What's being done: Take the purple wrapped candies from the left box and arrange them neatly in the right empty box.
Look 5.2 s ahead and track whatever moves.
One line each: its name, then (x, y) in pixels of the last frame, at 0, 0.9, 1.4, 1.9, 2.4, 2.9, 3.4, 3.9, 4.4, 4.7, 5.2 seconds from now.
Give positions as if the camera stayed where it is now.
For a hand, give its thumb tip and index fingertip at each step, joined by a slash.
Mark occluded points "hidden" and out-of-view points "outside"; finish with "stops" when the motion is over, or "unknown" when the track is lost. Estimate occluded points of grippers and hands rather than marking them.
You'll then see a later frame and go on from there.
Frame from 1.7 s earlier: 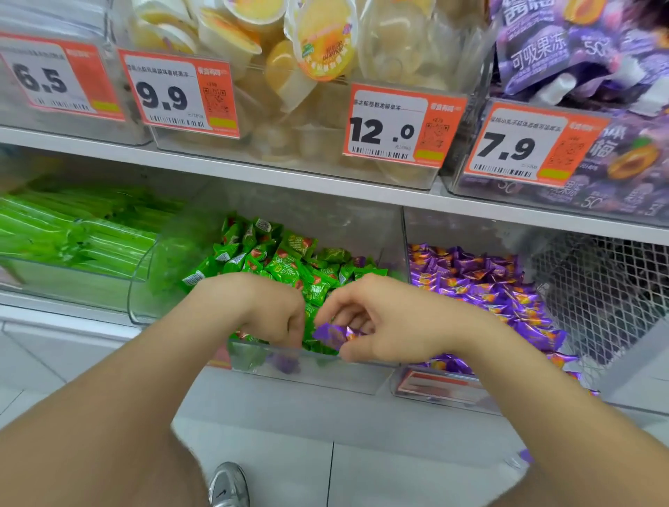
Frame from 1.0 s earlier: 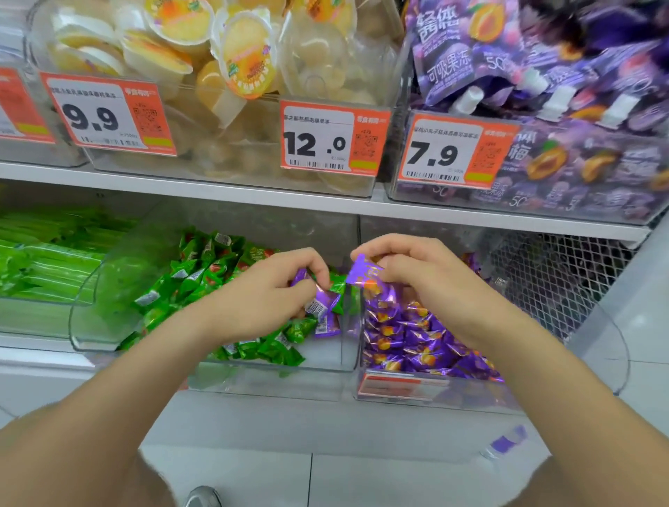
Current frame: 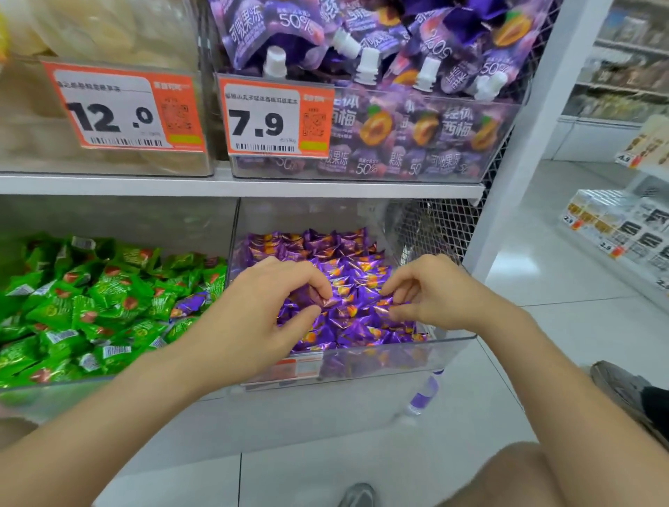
purple wrapped candy: (311, 297) (376, 300) (401, 330) (408, 336) hidden hidden hidden hidden hidden hidden hidden
purple wrapped candy: (212, 321) (212, 321) (212, 321) (212, 321) (212, 321) (212, 321) (206, 305) (193, 259) (356, 296) (401, 328) (397, 334)
purple wrapped candy: (188, 305) (188, 305) (188, 305) (188, 305) hidden hidden hidden (164, 291) (285, 306) hidden hidden
left hand: (318, 312)/(329, 301) (341, 314)/(354, 311) (367, 337)/(381, 330) (356, 336)/(353, 340) (181, 260)/(194, 272) (219, 340)/(194, 309) (191, 308)/(181, 315) (171, 259)/(181, 260) (293, 279)/(301, 277) (329, 291)/(334, 287) (329, 303)/(336, 296)
right hand: (389, 319)/(384, 301) (392, 300)/(388, 291) (410, 339)/(404, 323) (392, 340)/(389, 326) (252, 287)/(233, 290) (206, 250)/(188, 260) (235, 251)/(214, 263) (180, 273)/(177, 262) (368, 312)/(360, 296) (411, 336)/(404, 319) (418, 330)/(410, 336)

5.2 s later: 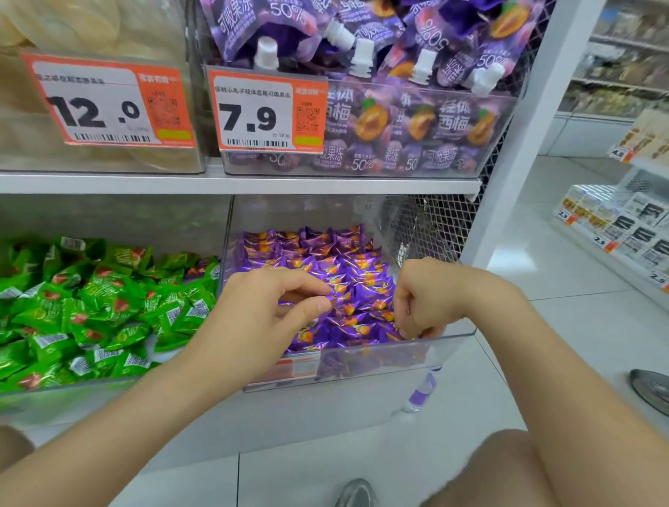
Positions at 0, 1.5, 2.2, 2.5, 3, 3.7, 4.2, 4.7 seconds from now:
purple wrapped candy: hidden (269, 228) (251, 231) stops
purple wrapped candy: hidden (212, 266) (212, 266) (212, 266) (216, 267) (202, 260) (191, 245) (279, 223)
purple wrapped candy: hidden hidden hidden hidden hidden hidden (158, 283) (186, 260)
left hand: (326, 302)/(332, 295) (185, 265)/(195, 267) (182, 279)/(172, 279) (210, 302)/(216, 267) (216, 278)/(202, 268) (194, 261)/(186, 274) (179, 240)/(196, 245) (181, 261)/(212, 231)
right hand: (416, 328)/(408, 334) (267, 235)/(279, 228) (262, 233)/(258, 218) (252, 242)/(239, 249) (255, 241)/(244, 253) (262, 232)/(251, 244) (204, 240)/(207, 231) (290, 218)/(289, 219)

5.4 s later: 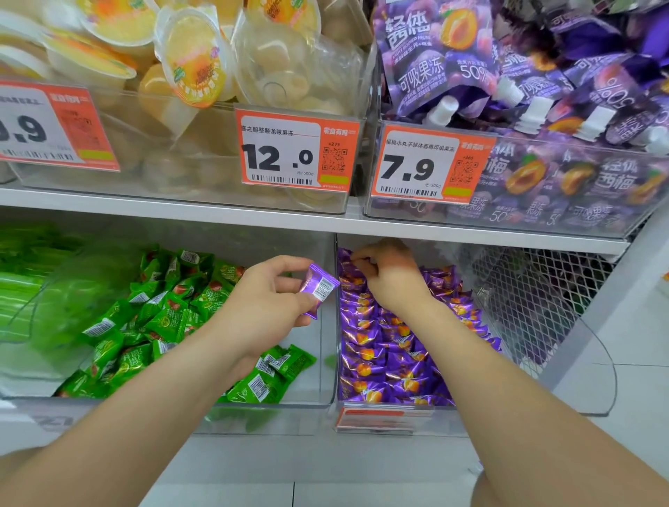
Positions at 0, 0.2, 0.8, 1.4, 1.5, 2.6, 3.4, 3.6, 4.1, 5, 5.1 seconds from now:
purple wrapped candy: (319, 286) (319, 280) (355, 290) (368, 273) (365, 272) (360, 284) hidden hidden hidden hidden hidden
clear plastic bin of purple candies: (439, 340) (439, 340) (439, 340) (439, 340) (439, 340) (439, 340) (445, 338) (442, 325) (444, 320) stops
left hand: (314, 296)/(318, 267) (310, 288)/(314, 267) (349, 288)/(350, 269) (332, 295)/(332, 295) (341, 299)/(335, 297) (389, 373)/(361, 367) (362, 391)/(343, 381) (362, 375)/(346, 367) (379, 365)/(370, 340) (352, 376)/(354, 368) (337, 378)/(348, 371)
right hand: (364, 262)/(355, 264) (374, 258)/(363, 256) (359, 282)/(348, 277) (376, 273)/(379, 267) (370, 272)/(366, 263) (376, 278)/(374, 278) (471, 395)/(454, 388) (476, 374)/(459, 371) (452, 367)/(438, 346) (482, 367)/(471, 362) (488, 368)/(472, 364)

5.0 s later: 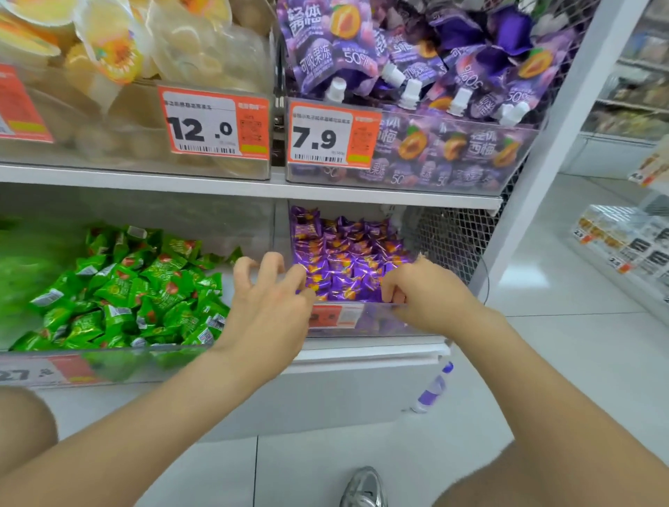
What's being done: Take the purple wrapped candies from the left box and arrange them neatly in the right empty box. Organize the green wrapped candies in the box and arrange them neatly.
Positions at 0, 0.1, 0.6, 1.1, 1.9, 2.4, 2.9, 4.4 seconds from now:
pile of green wrapped candies: (131, 293) (131, 293) (131, 293) (131, 293) (131, 293) (160, 287) (202, 294) (212, 308)
left hand: (286, 319)/(288, 313) (274, 323)/(283, 317) (278, 317)/(284, 313) (147, 363)/(157, 322) (61, 345)/(76, 342) (131, 344)/(111, 286) (194, 307)/(211, 261) (176, 264)/(179, 253)
right hand: (396, 306)/(387, 303) (401, 307)/(388, 305) (401, 304)/(386, 301) (200, 311)/(194, 313) (200, 349)/(201, 345) (119, 333)/(101, 284) (234, 276)/(222, 250) (186, 264)/(208, 248)

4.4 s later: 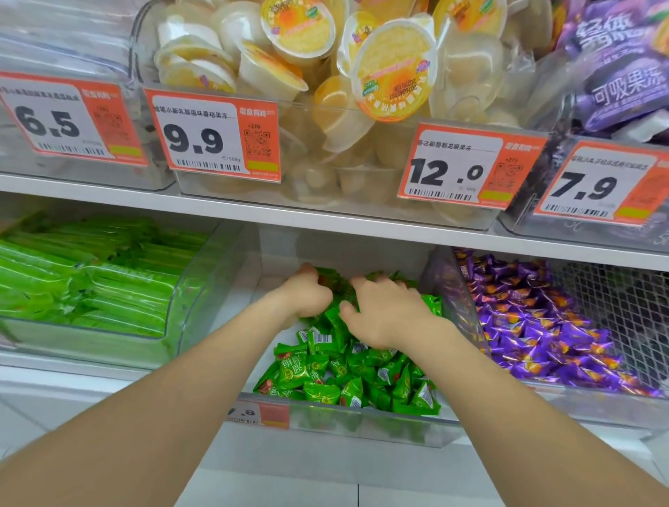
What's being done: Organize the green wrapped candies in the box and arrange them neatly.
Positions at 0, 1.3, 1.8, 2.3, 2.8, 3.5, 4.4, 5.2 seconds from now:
green wrapped candy: hidden (321, 322) (302, 315) (244, 301) (243, 276) (212, 273) stops
green wrapped candy: hidden hidden hidden hidden hidden hidden (232, 286) (248, 275)
left hand: (321, 298)/(319, 284) (324, 317)/(337, 306) (307, 303)/(307, 290) (246, 286)/(239, 272) (224, 278)/(216, 253) (211, 292)/(210, 254) (236, 293)/(230, 280) (203, 301)/(199, 248)
right hand: (342, 304)/(355, 284) (342, 333)/(332, 313) (318, 314)/(314, 282) (295, 294)/(301, 284) (285, 281)/(283, 265) (290, 278)/(292, 273) (238, 297)/(250, 276) (256, 280)/(261, 271)

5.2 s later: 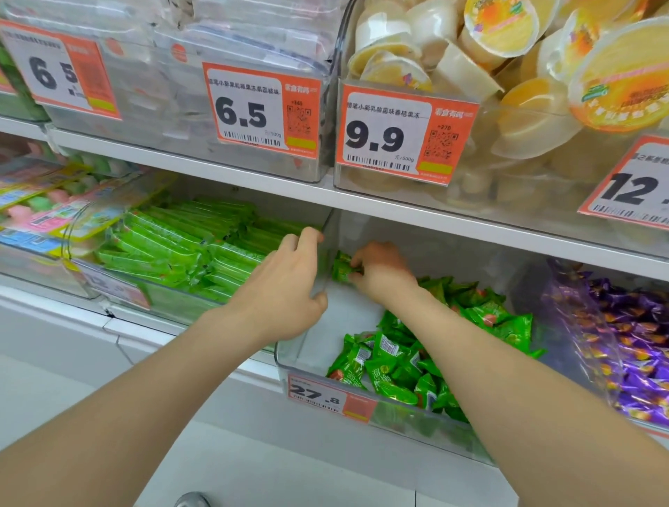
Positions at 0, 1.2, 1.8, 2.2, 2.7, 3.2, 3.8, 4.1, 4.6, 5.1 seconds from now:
green wrapped candy: hidden (386, 309) (384, 280) (382, 273) (341, 278) (341, 271) (345, 274) hidden hidden hidden
green wrapped candy: hidden hidden hidden hidden hidden hidden hidden hidden (378, 303) (366, 281)
left hand: (321, 291)/(320, 240) (368, 318)/(393, 284) (374, 275)/(373, 286) (321, 247)/(327, 235) (307, 281)/(306, 267) (308, 279)/(305, 266) (313, 272)/(309, 250) (342, 285)/(361, 283) (369, 289)/(360, 277) (358, 270)/(358, 261)
right hand: (350, 275)/(353, 266) (385, 289)/(378, 293) (380, 289)/(374, 279) (374, 275)/(380, 266) (348, 282)/(349, 269) (348, 282)/(352, 264) (353, 274)/(359, 261) (370, 348)/(364, 318) (368, 322)/(370, 286) (373, 274)/(366, 272)

